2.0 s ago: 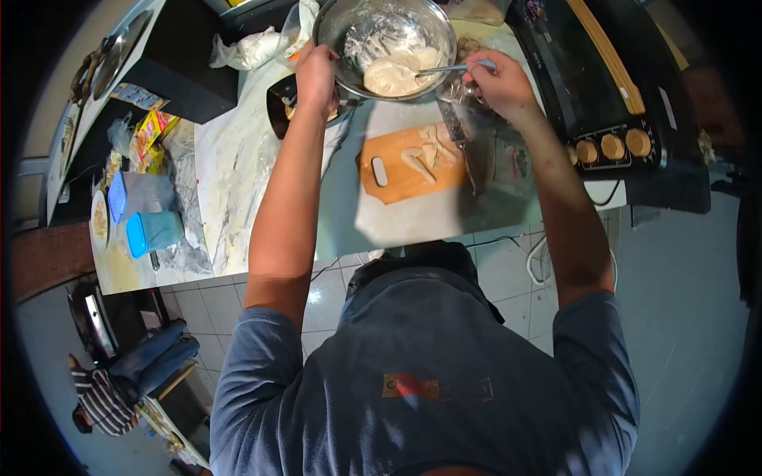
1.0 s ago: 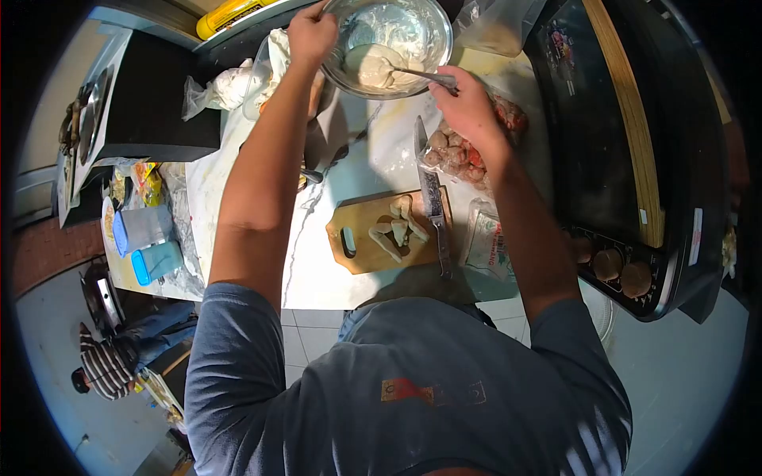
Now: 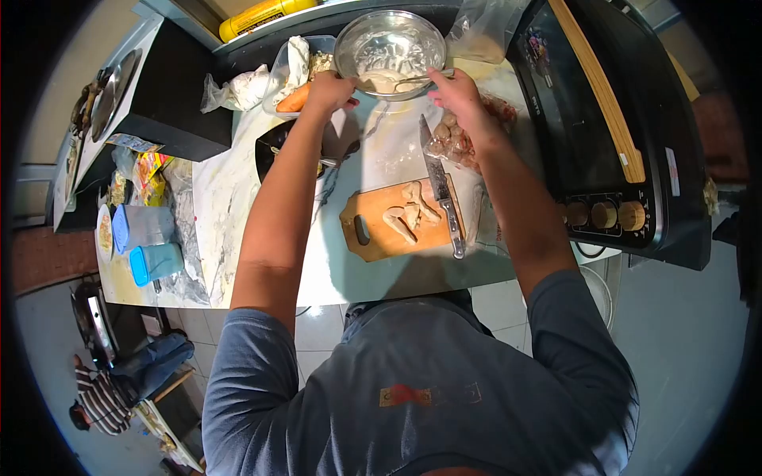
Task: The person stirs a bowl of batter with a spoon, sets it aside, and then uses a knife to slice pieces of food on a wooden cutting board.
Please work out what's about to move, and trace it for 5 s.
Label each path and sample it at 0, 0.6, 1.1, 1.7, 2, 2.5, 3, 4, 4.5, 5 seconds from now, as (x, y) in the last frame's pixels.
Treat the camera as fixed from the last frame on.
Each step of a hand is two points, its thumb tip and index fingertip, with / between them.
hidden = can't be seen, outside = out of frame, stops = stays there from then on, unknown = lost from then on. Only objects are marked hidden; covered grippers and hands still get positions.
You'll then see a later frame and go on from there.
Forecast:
large kitchen knife: (441, 186) (441, 186) (441, 186) (441, 186) (441, 186) (443, 184) (448, 201) (452, 217) (454, 215) (445, 211)
left hand: (355, 76)/(351, 80) (352, 81)/(334, 71) (351, 76)/(337, 80) (342, 84)/(330, 95) (345, 140)/(341, 145) (361, 213)/(358, 213) (388, 209)/(382, 200) (412, 200)/(416, 183) (411, 218)/(392, 196) (396, 216)/(380, 204)
right hand: (423, 68)/(432, 72) (431, 61)/(434, 59) (429, 58)/(434, 56) (459, 94)/(460, 90) (480, 163)/(478, 153) (447, 228)/(461, 223) (464, 248)/(473, 240) (470, 266)/(475, 265) (472, 265)/(475, 258) (467, 264)/(470, 246)

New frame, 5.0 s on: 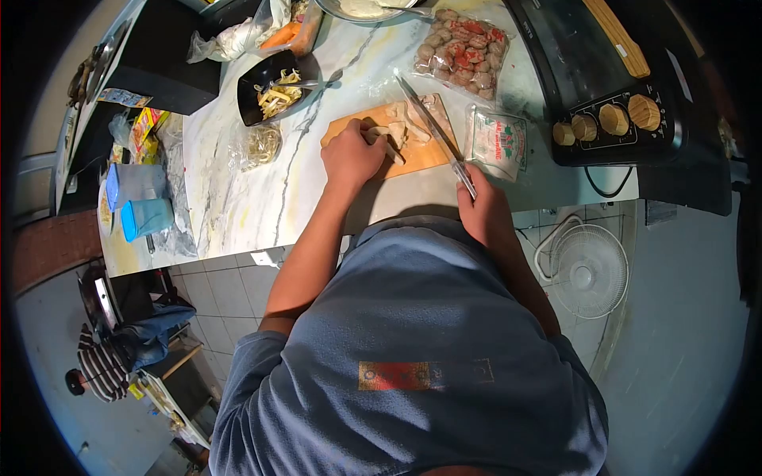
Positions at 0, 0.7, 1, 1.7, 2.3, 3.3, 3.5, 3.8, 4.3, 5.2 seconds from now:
large kitchen knife: (437, 133) (440, 136) (438, 135) (412, 156) (447, 140) (440, 134) (439, 134) (437, 129) (427, 132) (423, 133)
pale chicken pieces: (394, 132) (398, 126) (397, 125) (374, 136) (412, 123) (411, 130) (411, 130) (411, 126) stops
left hand: (380, 135)/(363, 126) (401, 139)/(380, 130) (395, 139)/(378, 128) (371, 133)/(356, 125) (418, 131)/(409, 116) (407, 137)/(407, 126) stops
right hand: (462, 183)/(464, 165) (462, 185)/(466, 168) (461, 182)/(465, 165) (444, 200)/(442, 179) (468, 182)/(473, 183) (461, 178)/(468, 180) (459, 177)/(466, 182) (458, 175)/(464, 181) (452, 177)/(458, 178) (446, 176)/(459, 184)

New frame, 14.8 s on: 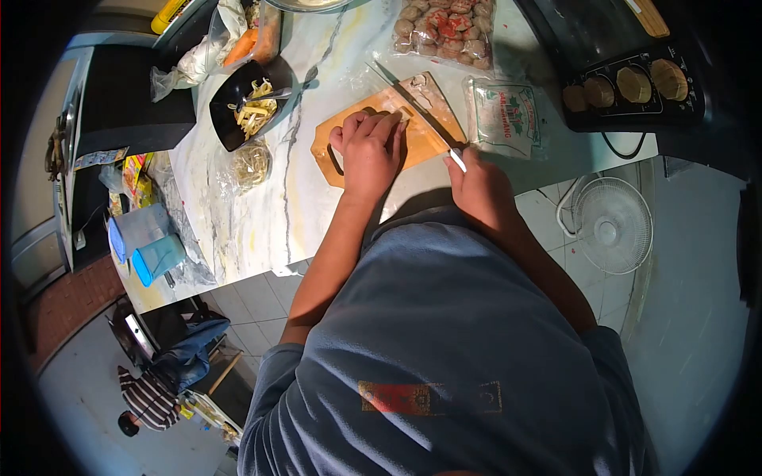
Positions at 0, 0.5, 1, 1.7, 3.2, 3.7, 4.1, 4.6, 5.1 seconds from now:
large kitchen knife: (421, 119) (413, 116) (409, 116) (407, 116) (417, 118) (409, 117) stops

